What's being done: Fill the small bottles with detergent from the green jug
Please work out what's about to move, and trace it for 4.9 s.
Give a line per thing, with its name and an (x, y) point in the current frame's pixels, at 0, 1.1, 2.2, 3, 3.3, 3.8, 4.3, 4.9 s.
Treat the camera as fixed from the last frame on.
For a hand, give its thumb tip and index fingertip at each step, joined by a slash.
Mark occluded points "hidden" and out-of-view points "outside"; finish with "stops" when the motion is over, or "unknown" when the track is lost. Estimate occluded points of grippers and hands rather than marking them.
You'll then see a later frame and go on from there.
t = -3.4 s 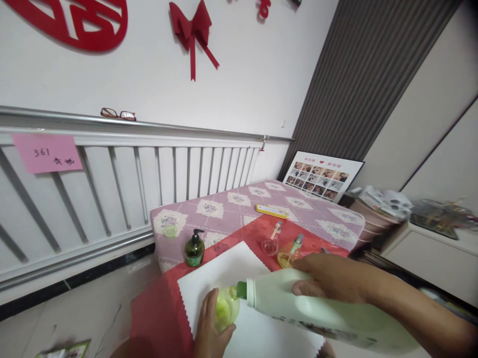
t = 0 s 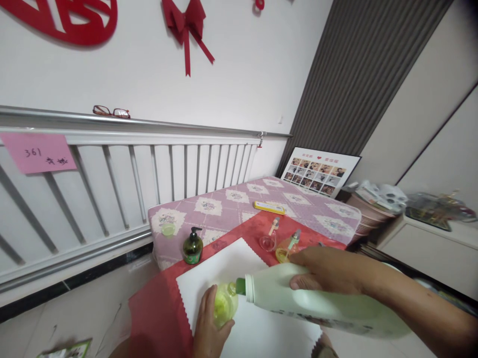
pale green detergent jug: (321, 300) hidden (320, 299) (319, 299) (319, 300) (319, 300) (283, 268) (257, 245)

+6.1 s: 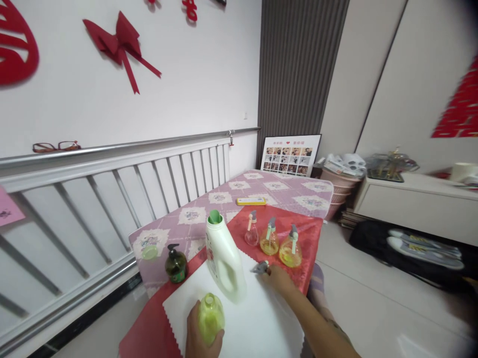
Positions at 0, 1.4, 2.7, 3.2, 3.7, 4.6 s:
small yellow-green bottle: (211, 318) (229, 336) (230, 338) (229, 338) (224, 338) (223, 337)
grey spray head: hidden (238, 311) (237, 308) (230, 312) (225, 311) (226, 313)
left hand: (211, 326)/(197, 304) outside/(215, 314) outside/(217, 314) outside/(216, 315) outside/(215, 310) (222, 325)/(223, 308)

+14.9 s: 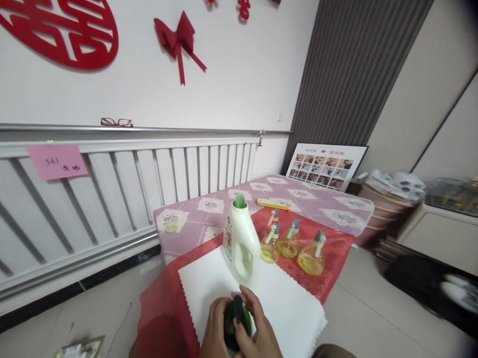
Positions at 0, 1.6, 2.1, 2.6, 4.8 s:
pale green detergent jug: (241, 244) (241, 244) (241, 244) (247, 247) (305, 301)
dark green round bottle: (237, 326) hidden hidden hidden (227, 296)
black pump head: (238, 308) (280, 267) (266, 268) hidden hidden
right hand: (237, 317)/(238, 288) (280, 271)/(277, 263) (269, 268)/(269, 258) (255, 253)/(254, 244) (280, 269)/(295, 273)

